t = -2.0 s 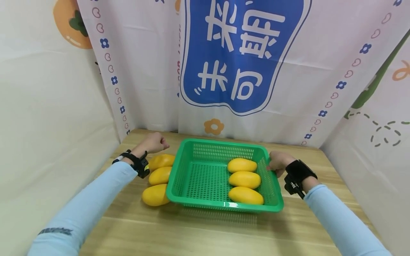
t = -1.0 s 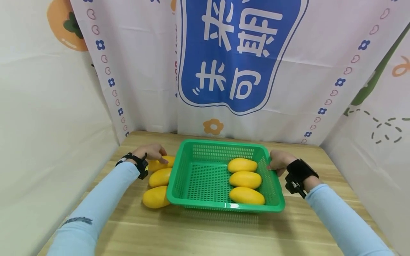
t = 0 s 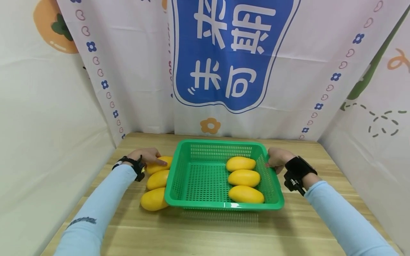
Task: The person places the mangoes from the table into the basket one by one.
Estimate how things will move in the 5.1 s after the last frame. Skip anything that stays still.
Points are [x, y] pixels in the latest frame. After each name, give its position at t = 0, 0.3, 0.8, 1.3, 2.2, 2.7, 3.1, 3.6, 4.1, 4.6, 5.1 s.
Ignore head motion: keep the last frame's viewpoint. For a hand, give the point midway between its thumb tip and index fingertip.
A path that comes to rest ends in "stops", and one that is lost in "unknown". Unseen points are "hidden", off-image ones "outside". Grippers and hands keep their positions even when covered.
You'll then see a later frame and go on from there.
yellow mango: [160, 164] [158, 163] [156, 161] [154, 161] [153, 157] [153, 157] [153, 156] [153, 156] [155, 155] [156, 154] [158, 153]
left hand: [159, 165] [157, 163] [154, 161] [153, 159] [153, 151] [153, 151] [152, 150] [152, 149] [154, 148] [155, 148] [157, 146]

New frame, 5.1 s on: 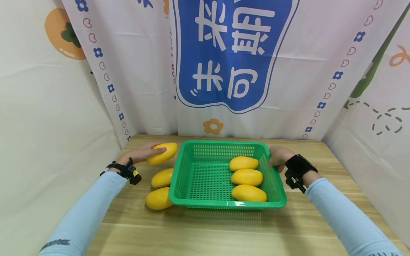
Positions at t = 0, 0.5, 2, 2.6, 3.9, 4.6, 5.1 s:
yellow mango: [162, 154] [165, 152] [173, 148] [175, 147] [191, 148] [195, 149] [198, 149]
left hand: [161, 147] [164, 147] [172, 142] [175, 142] [190, 144] [195, 145] [198, 146]

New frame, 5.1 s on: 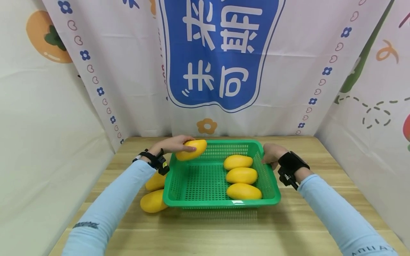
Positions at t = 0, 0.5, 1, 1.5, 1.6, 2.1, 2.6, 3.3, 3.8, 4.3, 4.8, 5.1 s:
yellow mango: [191, 150] [194, 152] [195, 154] [197, 157] [197, 158] [198, 161] [198, 163] stops
left hand: [191, 146] [193, 148] [195, 152] [197, 153] [198, 154] [199, 158] [198, 160] [199, 163] [198, 164] [196, 159] [191, 152] [188, 149]

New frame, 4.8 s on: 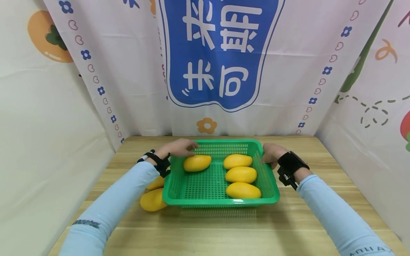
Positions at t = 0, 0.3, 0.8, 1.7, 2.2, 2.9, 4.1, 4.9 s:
left hand: [191, 151] [188, 148] [183, 147] [168, 148] [162, 157] [159, 166] [162, 174] [161, 174]

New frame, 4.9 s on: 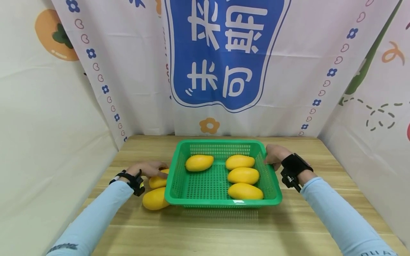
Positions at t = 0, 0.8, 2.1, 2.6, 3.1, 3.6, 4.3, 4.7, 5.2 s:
yellow mango: [160, 179] [159, 174] [158, 173] [157, 172] [156, 171] [155, 170] [153, 169] stops
left hand: [164, 173] [163, 172] [161, 169] [160, 169] [158, 167] [155, 164] stops

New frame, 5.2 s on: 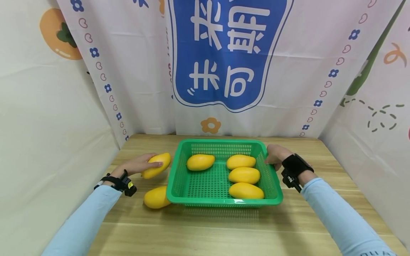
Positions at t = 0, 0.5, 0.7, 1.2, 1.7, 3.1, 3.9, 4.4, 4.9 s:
yellow mango: [156, 165] [157, 165] [157, 164] [158, 163] [158, 163] [159, 160] [160, 157] [162, 157] [164, 155]
left hand: [157, 161] [157, 160] [157, 160] [158, 159] [158, 158] [159, 154] [160, 151] [163, 151] [164, 151]

